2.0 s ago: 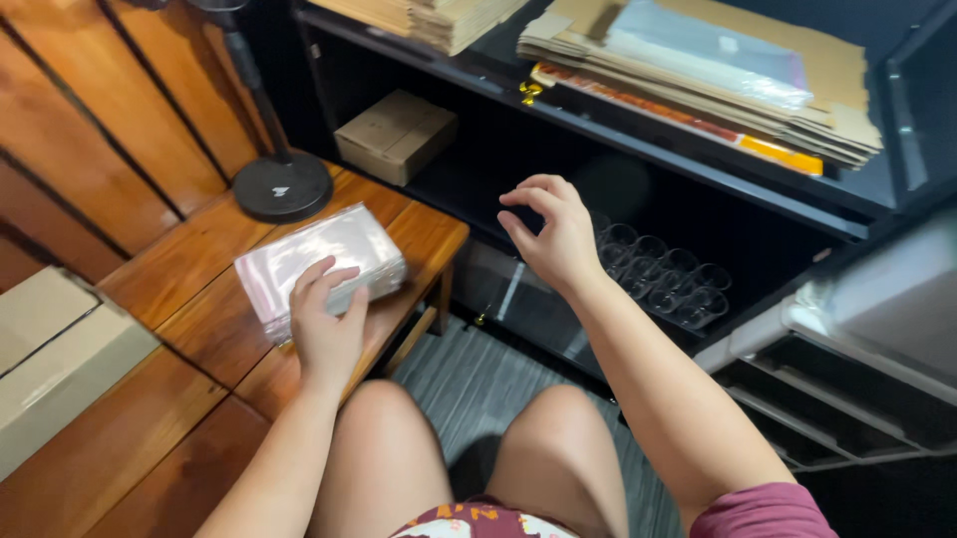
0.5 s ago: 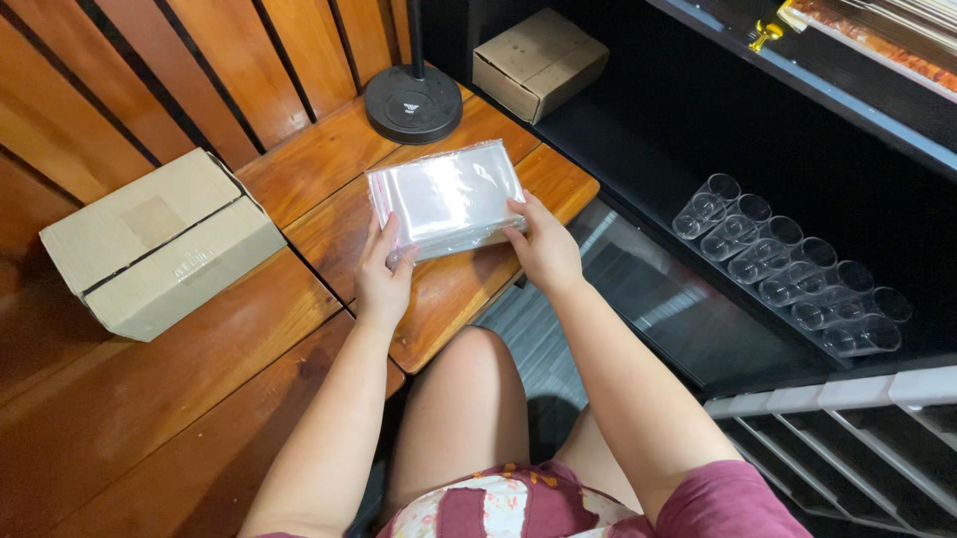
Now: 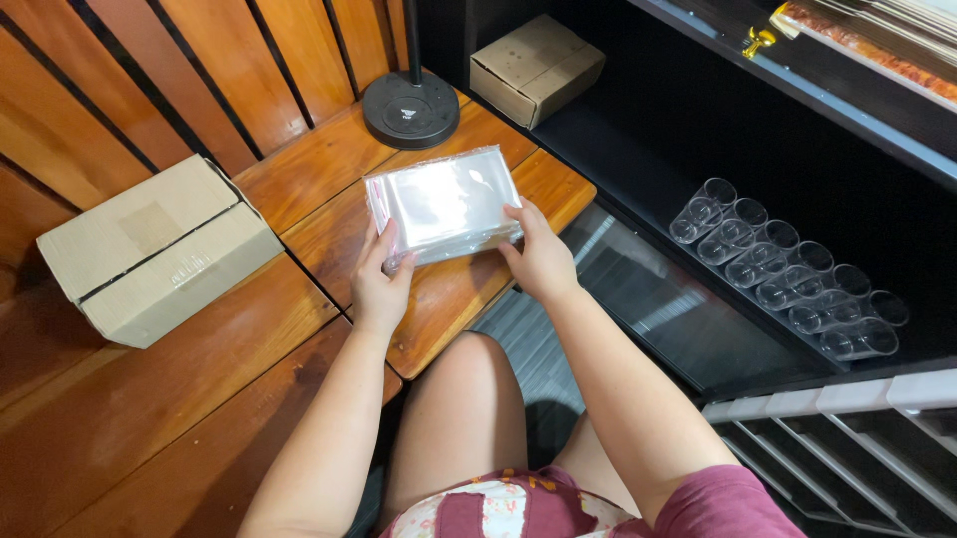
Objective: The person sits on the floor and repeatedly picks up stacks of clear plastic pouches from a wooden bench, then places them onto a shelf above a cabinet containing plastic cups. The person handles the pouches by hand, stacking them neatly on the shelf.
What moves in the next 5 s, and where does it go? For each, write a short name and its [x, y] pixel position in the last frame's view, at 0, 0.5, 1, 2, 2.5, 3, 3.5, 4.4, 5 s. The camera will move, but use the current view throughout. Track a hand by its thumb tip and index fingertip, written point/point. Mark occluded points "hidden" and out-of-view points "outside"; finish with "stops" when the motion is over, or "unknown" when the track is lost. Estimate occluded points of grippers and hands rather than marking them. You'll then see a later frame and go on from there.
stack of clear plastic pouches: [444, 206] [444, 206] [445, 207] [442, 207] [464, 221] stops
clear plastic pouch: hidden hidden hidden hidden [442, 202] [451, 208] [554, 148] outside outside
left hand: [415, 256]/[393, 221] [414, 258]/[394, 223] [415, 258]/[395, 223] [413, 258]/[393, 222] [413, 254]/[395, 222] [414, 256]/[396, 222] [486, 207]/[469, 165] outside outside
right hand: [501, 246]/[505, 210] [503, 254]/[508, 213] [504, 256]/[509, 214] [502, 242]/[507, 213] [508, 235]/[510, 214] [517, 227]/[520, 207] [636, 189]/[652, 171] outside outside

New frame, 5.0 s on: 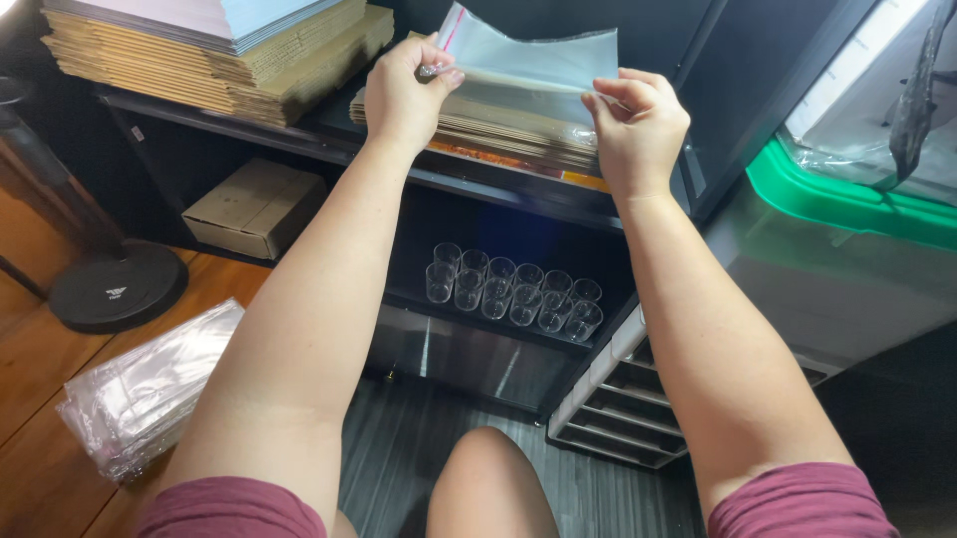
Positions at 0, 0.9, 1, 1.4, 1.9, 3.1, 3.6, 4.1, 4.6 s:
stack of clear plastic pouches: [154, 389] [154, 389] [154, 389] [154, 389] [154, 389] [155, 376] [157, 374] [155, 378] [179, 381]
clear plastic pouch: [528, 63] [523, 98] [522, 99] [504, 109] stops
left hand: [458, 77]/[452, 70] [464, 107]/[465, 94] [464, 110]/[460, 86] [407, 171]/[392, 133] [220, 363]/[216, 347] [138, 430]/[108, 405] [142, 429]/[116, 406] [182, 438]/[105, 406] [195, 451]/[134, 412]
right hand: [586, 94]/[595, 84] [582, 140]/[587, 128] [583, 139]/[589, 124] [508, 163]/[505, 168] [341, 308]/[340, 308] [238, 365]/[232, 326] [247, 359]/[239, 329] [242, 394]/[231, 324] [268, 391]/[255, 332]

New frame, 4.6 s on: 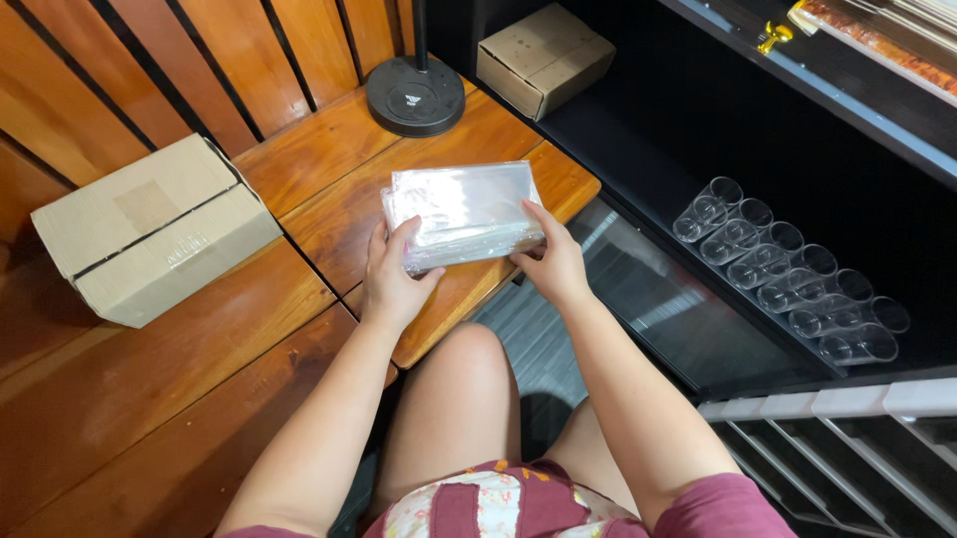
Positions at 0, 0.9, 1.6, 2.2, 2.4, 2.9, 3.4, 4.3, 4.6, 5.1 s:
clear plastic pouch: hidden hidden hidden [465, 207] [464, 210] [484, 230] [638, 166] outside outside outside
left hand: [443, 275]/[417, 222] [439, 251]/[420, 226] [438, 252]/[419, 226] [438, 253]/[420, 230] [430, 257]/[422, 235] [443, 267]/[441, 248] [549, 216]/[554, 191] outside outside outside
right hand: [514, 255]/[526, 196] [524, 238]/[524, 209] [523, 239]/[523, 209] [524, 239]/[527, 219] [526, 245]/[530, 225] [553, 254]/[556, 234] [717, 220]/[732, 193] outside outside outside

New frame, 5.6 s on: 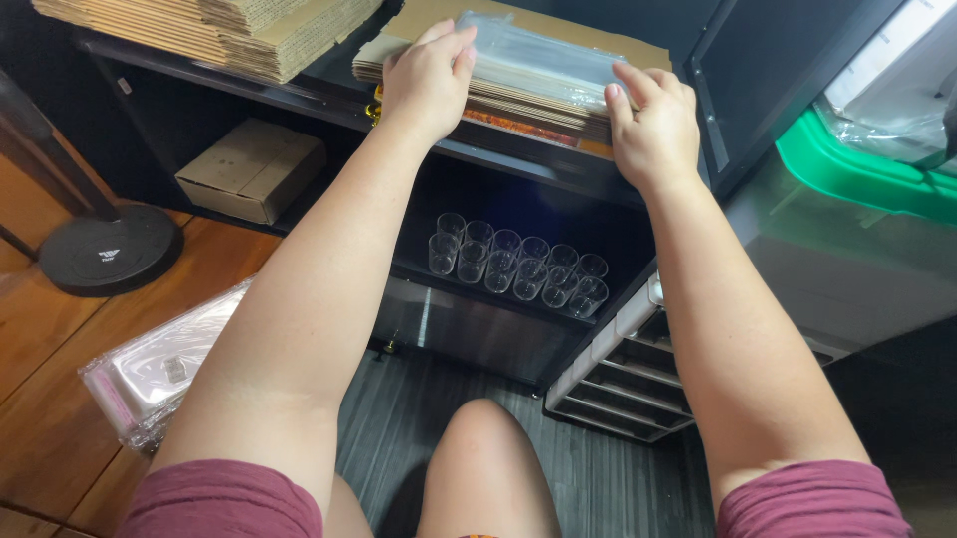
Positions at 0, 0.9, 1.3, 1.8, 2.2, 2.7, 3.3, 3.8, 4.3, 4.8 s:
stack of clear plastic pouches: [162, 363] [162, 363] [162, 363] [162, 363] [149, 361] [142, 360] [132, 364] [125, 365] [116, 368] [137, 368]
clear plastic pouch: [541, 55] [509, 74] stops
left hand: [466, 50]/[475, 32] [188, 338]/[173, 322] [157, 392]/[145, 381] [174, 398]/[123, 382] [179, 397]/[117, 378] [176, 397]/[120, 376] [175, 397]/[121, 377] [177, 398]/[121, 375] [178, 400]/[122, 376] [178, 417]/[127, 384]
right hand: [615, 87]/[616, 65] [367, 292]/[358, 263] [307, 327]/[301, 310] [241, 357]/[251, 302] [242, 345]/[250, 307] [246, 346]/[249, 309] [251, 347]/[250, 310] [257, 347]/[251, 309] [258, 346]/[252, 310] [270, 350]/[265, 314]

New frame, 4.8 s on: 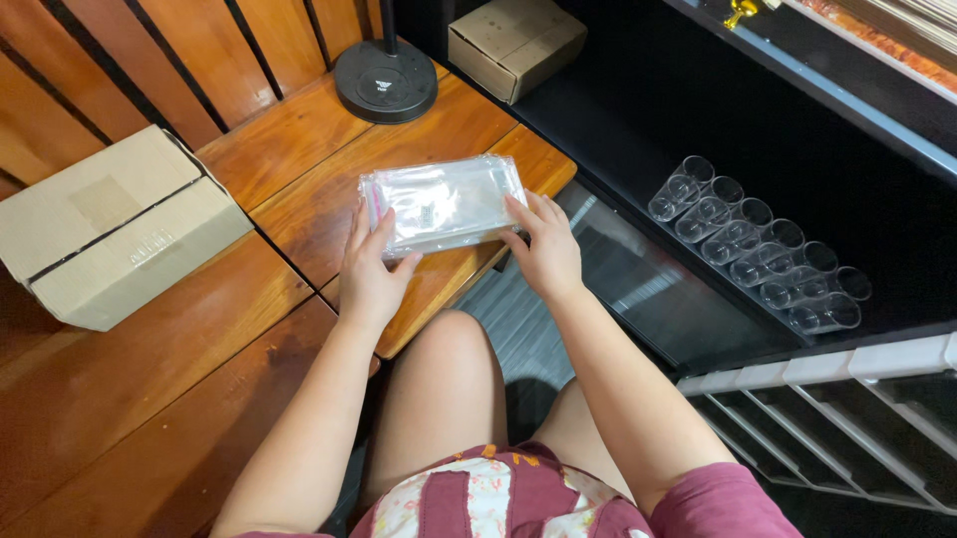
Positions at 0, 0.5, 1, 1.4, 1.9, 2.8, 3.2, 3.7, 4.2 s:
clear plastic pouch with white label: [446, 200] [446, 207] [513, 173] [748, 23] outside outside outside outside outside
left hand: [419, 258]/[393, 214] [409, 259]/[390, 218] [457, 214]/[445, 187] [627, 71]/[628, 23] outside outside outside outside [556, 163]/[560, 149]
right hand: [501, 232]/[508, 197] [514, 237]/[514, 213] [595, 204]/[604, 180] [857, 103]/[895, 68] outside outside outside outside [669, 207]/[672, 200]

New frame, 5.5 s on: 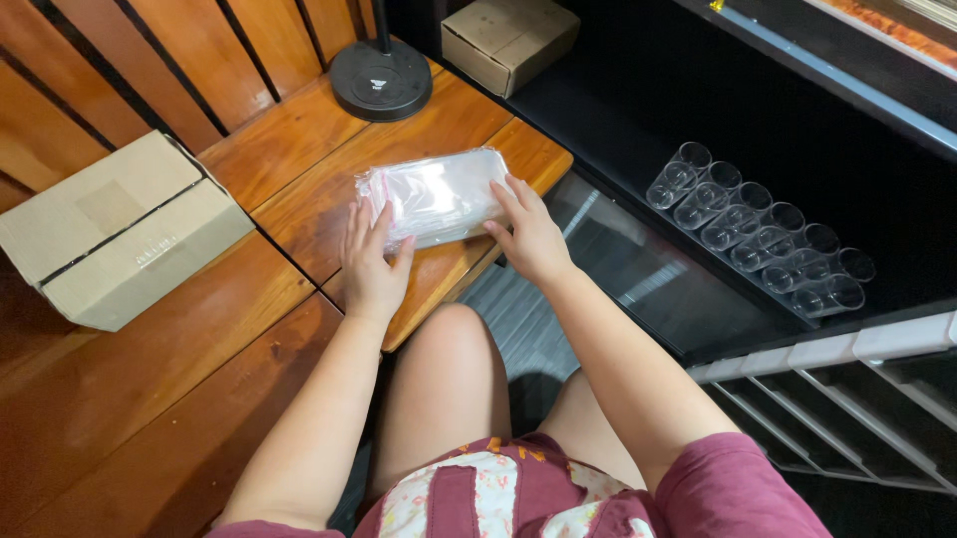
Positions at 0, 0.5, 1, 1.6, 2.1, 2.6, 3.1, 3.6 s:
right hand: [488, 223]/[494, 184] [497, 221]/[494, 187] [497, 221]/[495, 191] [497, 220]/[494, 193] [497, 221]/[495, 195] [496, 220]/[493, 194] [495, 218]/[492, 196] [496, 219]/[492, 210]

